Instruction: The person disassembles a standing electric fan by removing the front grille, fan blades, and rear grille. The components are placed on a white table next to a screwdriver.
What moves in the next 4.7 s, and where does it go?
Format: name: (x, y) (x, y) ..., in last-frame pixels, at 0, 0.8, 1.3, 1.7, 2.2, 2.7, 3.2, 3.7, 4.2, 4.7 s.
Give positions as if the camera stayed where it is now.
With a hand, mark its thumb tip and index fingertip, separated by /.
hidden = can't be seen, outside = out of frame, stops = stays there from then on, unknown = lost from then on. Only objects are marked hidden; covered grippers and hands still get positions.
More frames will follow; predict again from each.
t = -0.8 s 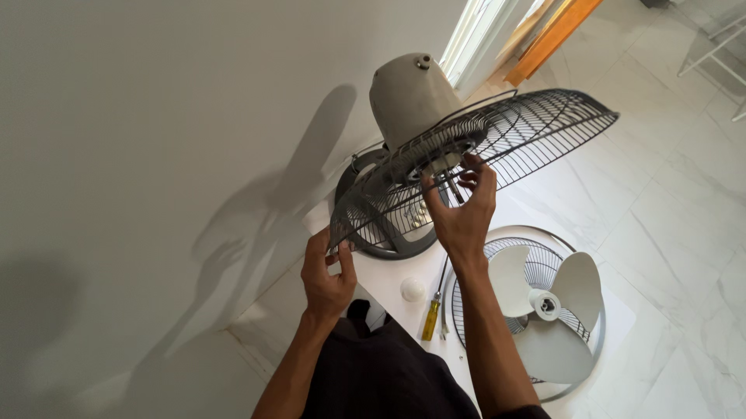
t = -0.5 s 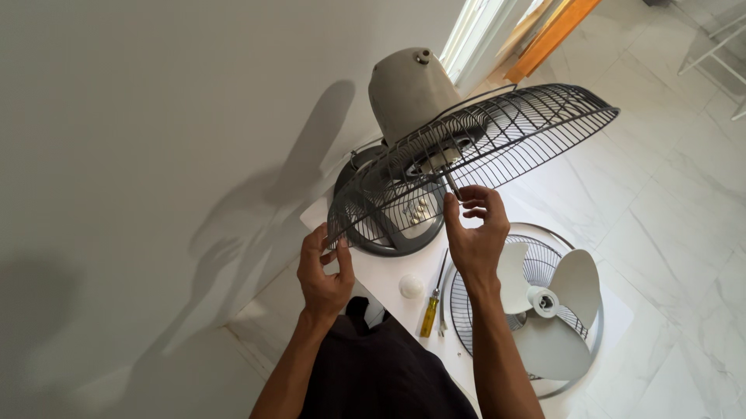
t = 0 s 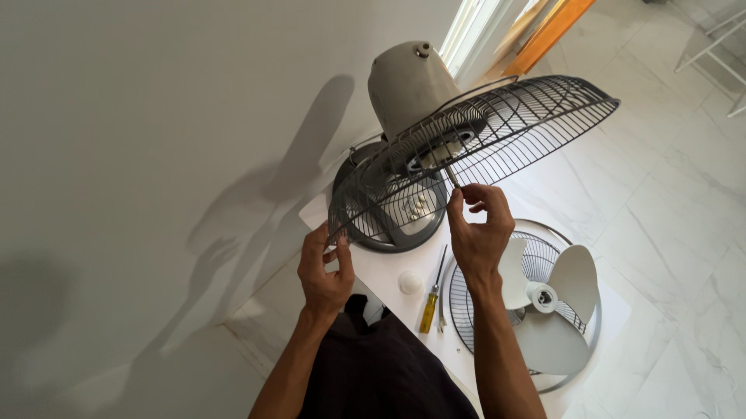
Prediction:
white round blade cap: (409, 282) (409, 282) (409, 282) (409, 282) (409, 282) (409, 282) (409, 282) (409, 282) (412, 270) (400, 265)
black wire rear fan grille: (466, 147) (467, 144) (466, 144) (466, 142) (468, 146) (402, 183) stops
left hand: (344, 238)/(333, 221) (344, 238)/(333, 220) (344, 238)/(332, 218) (344, 238)/(332, 218) (344, 240)/(332, 221) (367, 267)/(331, 239) (408, 311)/(393, 281) (408, 302)/(403, 284) (415, 288)/(412, 264) (404, 282)/(395, 257)
right hand: (455, 192)/(463, 193) (455, 192)/(459, 192) (451, 192)/(464, 189) (452, 192)/(465, 189) (455, 191)/(464, 191) (453, 251)/(479, 230) (459, 315)/(470, 298) (457, 322)/(461, 317) (445, 316)/(449, 303) (445, 313)/(450, 299)

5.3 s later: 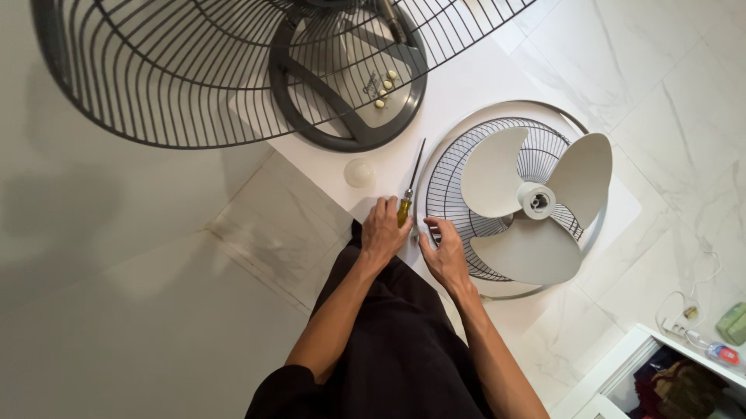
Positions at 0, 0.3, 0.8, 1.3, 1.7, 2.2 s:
yellow-handled screwdriver: (408, 194) (407, 192) (369, 199) (335, 138) (334, 119) (333, 116)
left hand: (411, 219)/(397, 203) (407, 213)/(398, 203) (384, 212)/(383, 208) (360, 146)/(357, 151) (363, 129)/(354, 136) (361, 127)/(349, 137)
right hand: (421, 233)/(427, 219) (424, 234)/(428, 221) (389, 235)/(395, 215) (379, 179)/(381, 160) (399, 161)/(395, 138) (408, 155)/(405, 134)

